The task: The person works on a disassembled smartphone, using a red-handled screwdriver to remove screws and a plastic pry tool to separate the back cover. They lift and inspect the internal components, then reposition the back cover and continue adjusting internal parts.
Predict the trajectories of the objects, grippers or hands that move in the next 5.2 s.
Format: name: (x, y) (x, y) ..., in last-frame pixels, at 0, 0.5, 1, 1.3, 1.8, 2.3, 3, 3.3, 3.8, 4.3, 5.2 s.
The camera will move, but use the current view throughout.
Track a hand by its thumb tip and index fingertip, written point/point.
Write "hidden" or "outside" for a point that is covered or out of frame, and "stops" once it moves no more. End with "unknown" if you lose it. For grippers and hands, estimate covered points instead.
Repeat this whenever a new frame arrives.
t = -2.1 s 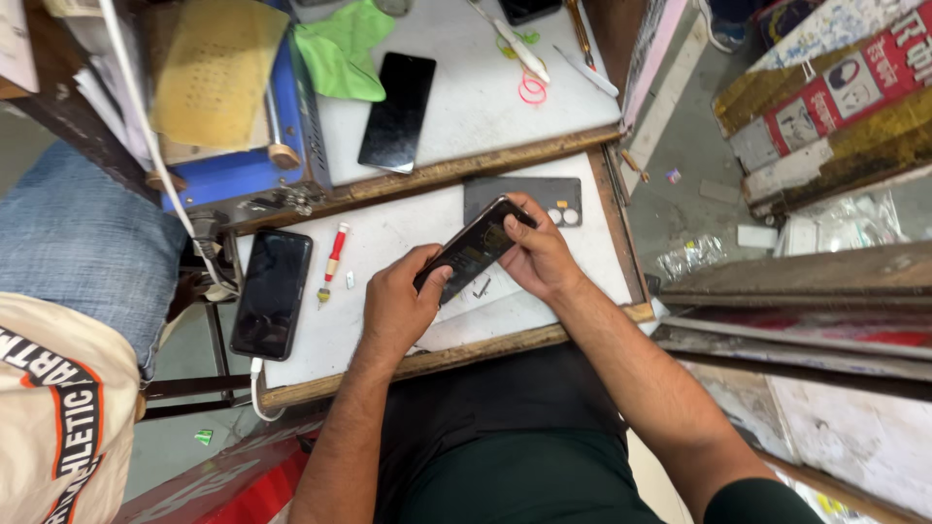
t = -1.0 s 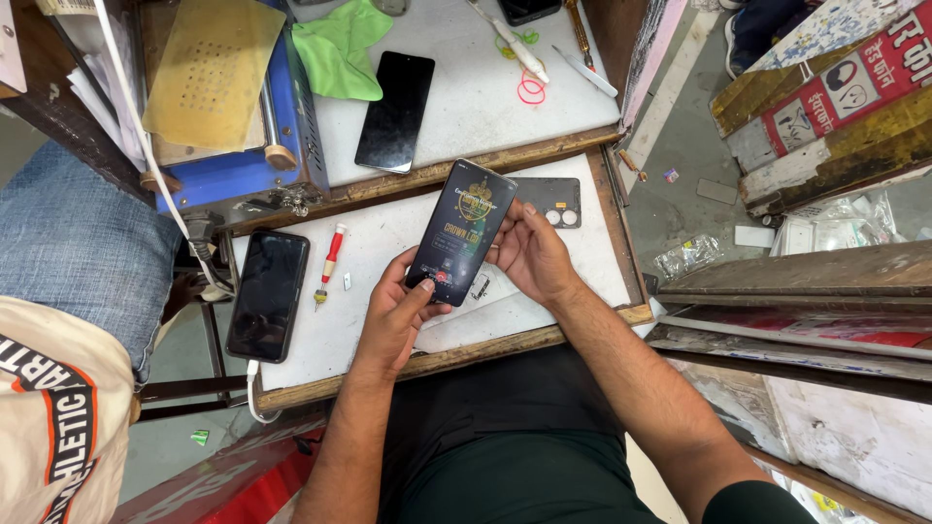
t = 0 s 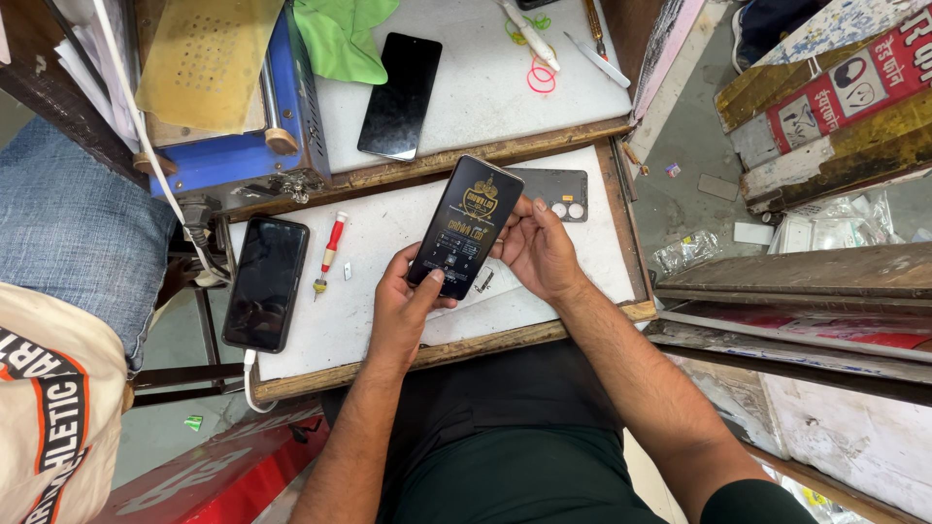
smartphone with back cover removed: (466, 227) (470, 227) (497, 233) (506, 238) (492, 234) (491, 236) (469, 248) (470, 260) (464, 268) (441, 293) (449, 289)
flat white printed box: (472, 290) (472, 290) (472, 290) (472, 290) (472, 290) (472, 290) (472, 290) (472, 290) (467, 279) (443, 297) (446, 292)
left hand: (438, 273)/(434, 247) (442, 288)/(430, 244) (464, 289)/(453, 263) (468, 295)/(459, 272) (455, 285)/(445, 260) (461, 283)/(452, 265) (429, 276)/(433, 260) (444, 312)/(439, 286) (450, 315)/(435, 253) (438, 310)/(421, 255) (342, 281)/(322, 264)
right hand: (537, 189)/(479, 192) (508, 208)/(487, 193) (519, 221)/(511, 193) (523, 225)/(523, 195) (502, 229)/(486, 209) (498, 234)/(493, 218) (552, 205)/(569, 155) (588, 208)/(584, 195) (528, 268)/(521, 244) (519, 284)/(509, 253) (498, 328)/(490, 262)

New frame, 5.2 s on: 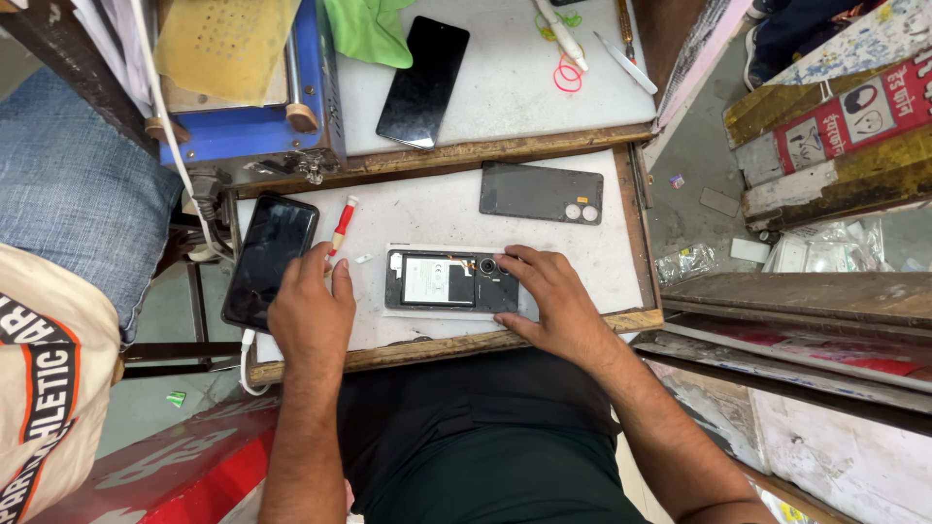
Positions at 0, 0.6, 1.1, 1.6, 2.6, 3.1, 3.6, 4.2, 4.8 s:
left hand: (343, 265)/(324, 246) (404, 245)/(390, 249) (347, 249)/(339, 235) (380, 256)/(377, 251) (380, 252)/(375, 248) (380, 247)/(375, 243) (380, 238)/(378, 234) (368, 258)/(364, 230) (391, 254)/(389, 248)
right hand: (498, 324)/(496, 257) (495, 321)/(489, 252) (491, 320)/(488, 253) (448, 336)/(434, 297) (409, 355)/(401, 303) stops

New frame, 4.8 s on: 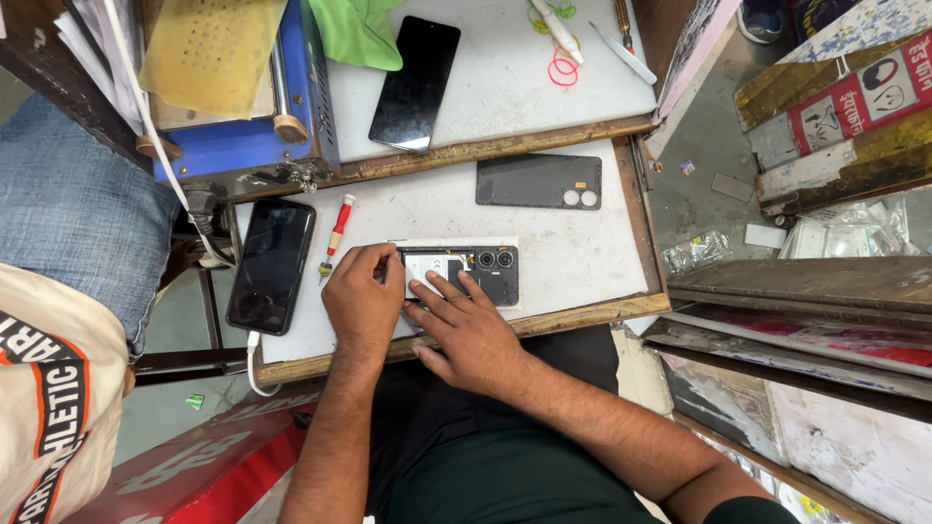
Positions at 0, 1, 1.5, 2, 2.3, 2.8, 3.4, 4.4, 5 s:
left hand: (393, 257)/(391, 251) (385, 252)/(384, 247) (391, 257)/(390, 250) (391, 255)/(389, 247) (383, 257)/(385, 245) (386, 250)/(387, 241) (390, 249)/(389, 241) (421, 299)/(423, 287) (420, 298)/(423, 286)
right hand: (417, 352)/(408, 306) (419, 354)/(408, 309) (420, 354)/(409, 309) (419, 351)/(409, 308) (418, 348)/(407, 305) (420, 346)/(409, 305) (418, 344)/(409, 301) (408, 243)/(415, 237) (410, 246)/(401, 245)

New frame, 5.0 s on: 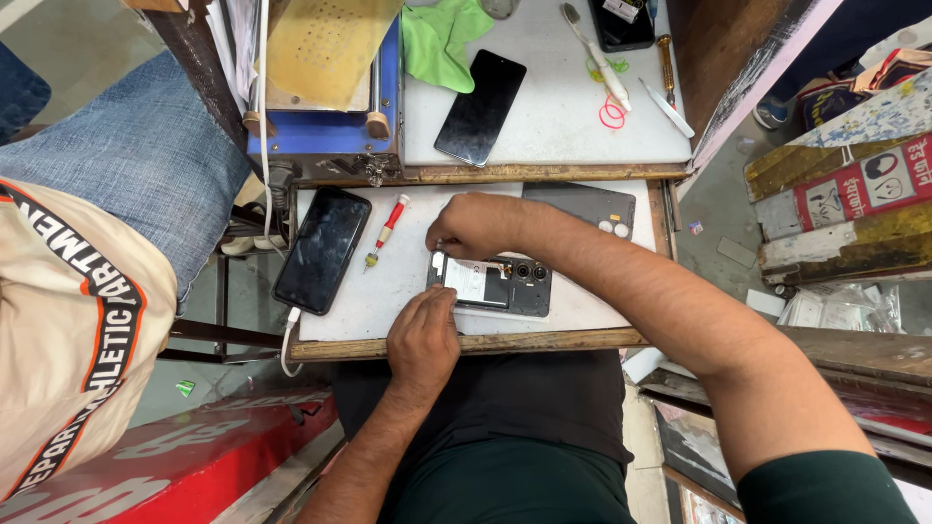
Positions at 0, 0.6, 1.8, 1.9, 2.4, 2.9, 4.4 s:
left hand: (444, 303)/(448, 292) (444, 305)/(447, 294) (442, 302)/(447, 290) (444, 298)/(447, 289) (444, 301)/(448, 291) (444, 300)/(449, 290) (436, 266)/(430, 261)
right hand: (442, 253)/(433, 251) (440, 255)/(438, 252) (431, 251)/(434, 243) (435, 251)/(436, 241) (477, 221)/(458, 207) (437, 256)/(438, 244) (499, 337)/(509, 271)

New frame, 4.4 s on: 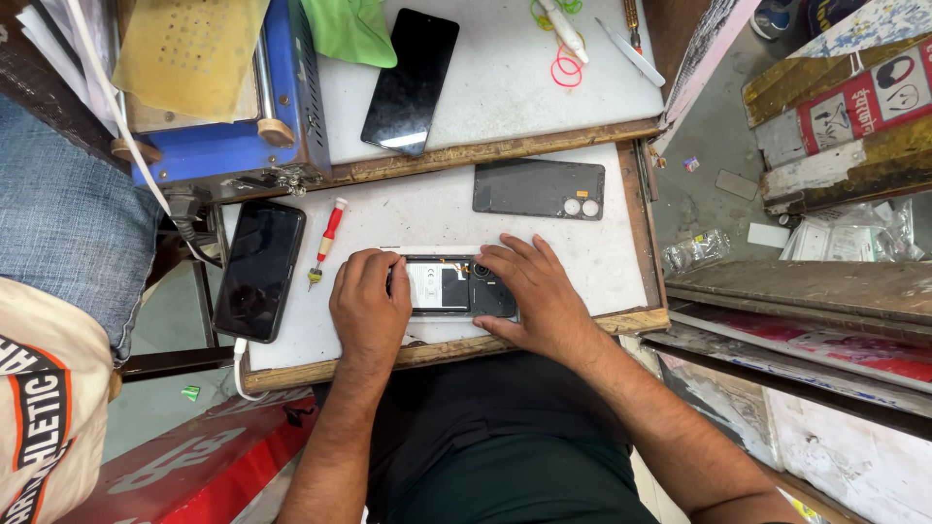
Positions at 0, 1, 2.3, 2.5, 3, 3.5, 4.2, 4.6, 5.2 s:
left hand: (401, 261)/(393, 257) (395, 251)/(391, 244) (444, 293)/(439, 287) stops
right hand: (477, 327)/(479, 257) (476, 321)/(481, 261) (434, 247)/(429, 241) (436, 245)/(428, 238) (432, 245)/(420, 237) (432, 244)/(419, 236) (431, 244)/(413, 236) (454, 244)/(429, 240) (444, 246)/(427, 241)

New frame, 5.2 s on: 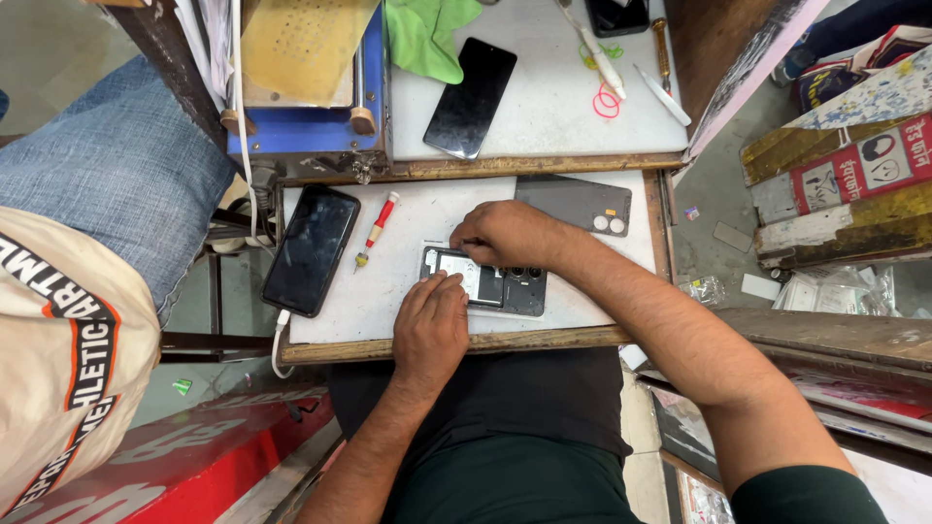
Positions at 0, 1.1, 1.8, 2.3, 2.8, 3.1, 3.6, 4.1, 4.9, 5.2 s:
left hand: (464, 294)/(459, 290) (463, 295)/(460, 288) (466, 297)/(463, 292) (468, 297)/(465, 294) (469, 296)/(465, 292) (469, 296)/(466, 290) (471, 297)/(466, 292) (440, 304)/(441, 297) (460, 302)/(462, 293) (460, 301)/(462, 293)
right hand: (470, 253)/(455, 246) (566, 223)/(562, 227) (481, 254)/(475, 248) (459, 252)/(460, 245) (473, 253)/(472, 249) (509, 253)/(509, 250) (561, 235)/(557, 233) (580, 275)/(576, 268) (537, 306)/(536, 257) (538, 301)/(534, 254)

